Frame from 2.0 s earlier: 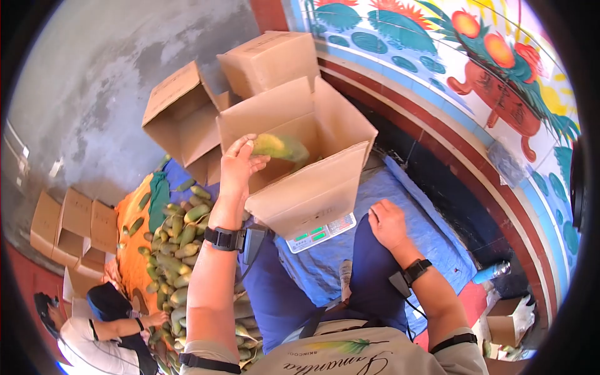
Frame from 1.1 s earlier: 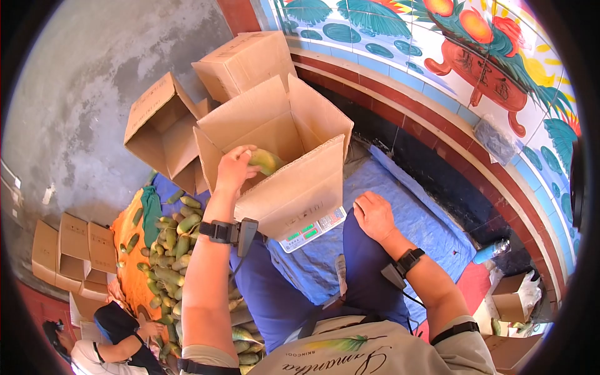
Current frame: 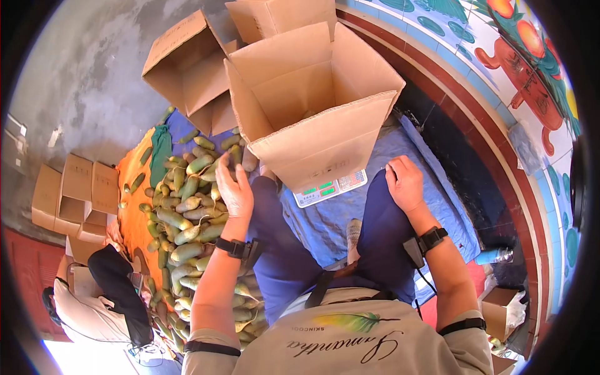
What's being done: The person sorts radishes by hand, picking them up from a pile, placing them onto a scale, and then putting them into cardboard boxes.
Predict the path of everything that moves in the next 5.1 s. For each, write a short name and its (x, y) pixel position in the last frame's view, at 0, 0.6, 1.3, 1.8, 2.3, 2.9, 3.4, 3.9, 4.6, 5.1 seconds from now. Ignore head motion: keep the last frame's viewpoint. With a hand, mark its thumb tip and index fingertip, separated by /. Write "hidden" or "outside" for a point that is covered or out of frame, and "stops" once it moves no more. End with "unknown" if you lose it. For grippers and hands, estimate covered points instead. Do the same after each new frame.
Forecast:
left hand: (237, 166)/(225, 154) (247, 176)/(233, 165) (253, 176)/(239, 164) (259, 176)/(243, 162) (260, 176)/(244, 162) (260, 176)/(244, 161) (261, 176)/(244, 161) (268, 175)/(250, 160) (275, 171)/(257, 157) (269, 171)/(252, 158)
right hand: (389, 168)/(392, 167) (384, 168)/(386, 166) (351, 337)/(353, 351) (316, 369)/(322, 360) (328, 366)/outside unknown

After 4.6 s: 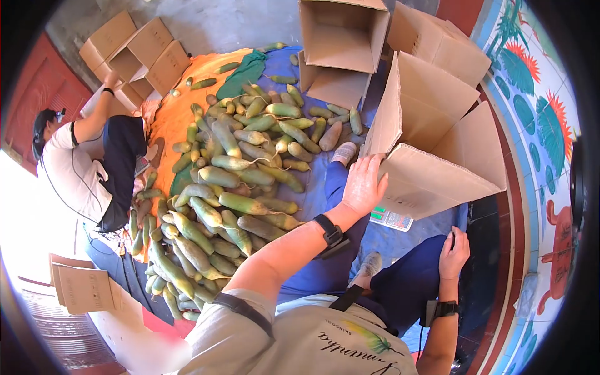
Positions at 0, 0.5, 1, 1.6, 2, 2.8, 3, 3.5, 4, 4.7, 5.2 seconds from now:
green radish with pale root end: (231, 163) (231, 163) (231, 163) (231, 163) (231, 163) (230, 163) (229, 163) (229, 163) (229, 164) (226, 163) (268, 151)
left hand: (385, 176)/(381, 154) (381, 173)/(377, 152) (291, 166)/(282, 155) (258, 176)/(243, 162) (260, 173)/(253, 157) (254, 171)/(253, 167) (252, 173)/(251, 169) (248, 177)/(245, 175) (249, 173)/(246, 174) (239, 171)/(236, 171) (236, 108)/(243, 116)

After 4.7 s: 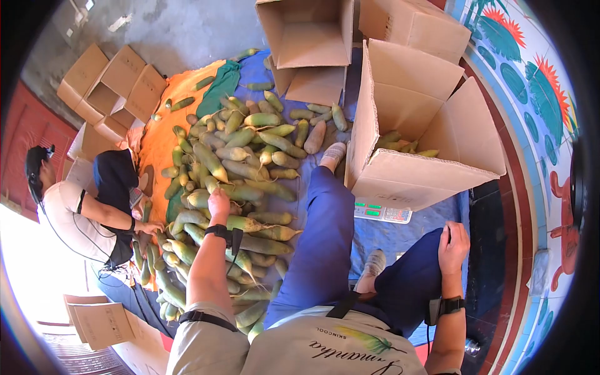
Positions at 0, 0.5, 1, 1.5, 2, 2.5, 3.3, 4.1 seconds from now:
green radish with pale root end: (212, 185) (244, 174) (443, 91) hidden hidden hidden hidden hidden
left hand: (226, 191)/(224, 192) (202, 138)/(210, 145) outside/(433, 16) (425, 135)/(417, 141) (321, 137)/(324, 136) (284, 175)/(286, 175) (231, 231)/(224, 223) (221, 208)/(220, 196)

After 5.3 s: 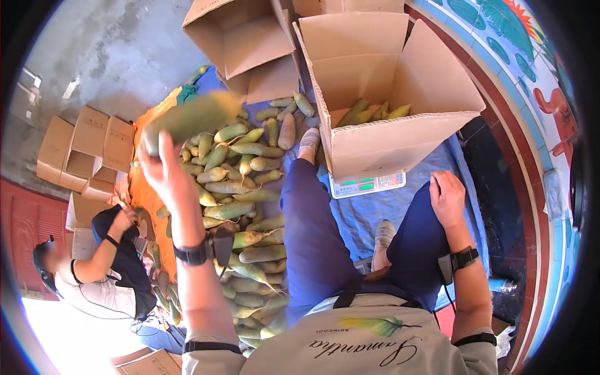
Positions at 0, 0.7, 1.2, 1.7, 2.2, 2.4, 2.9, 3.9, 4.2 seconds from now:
thick gray-green radish: (190, 120) (380, 97) (382, 101) (384, 102) (384, 102) (381, 110) hidden hidden hidden
left hand: (162, 132)/(158, 125) (375, 102)/(355, 82) (375, 107)/(353, 88) (375, 108)/(354, 92) (375, 110)/(357, 92) (368, 97)/(360, 91) (365, 80)/(360, 76) (297, 150)/(283, 136) (302, 156)/(288, 140)

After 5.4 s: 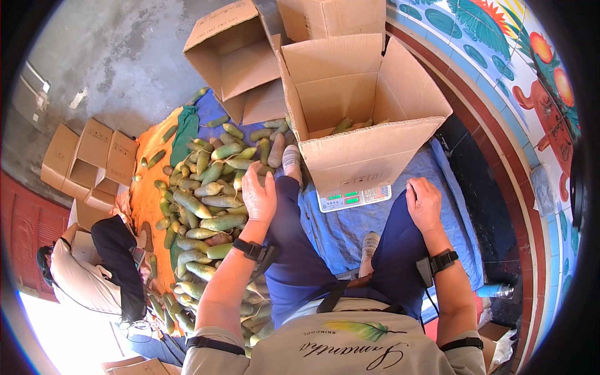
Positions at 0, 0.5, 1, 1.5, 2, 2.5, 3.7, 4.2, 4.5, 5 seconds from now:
right hand: (410, 186)/(412, 184) (410, 187)/(411, 183) (409, 187)/(410, 183) (409, 187)/(410, 183) (410, 188)/(410, 183) (433, 341)/(451, 307) (465, 345)/(483, 310) (487, 355)/(475, 368) unknown

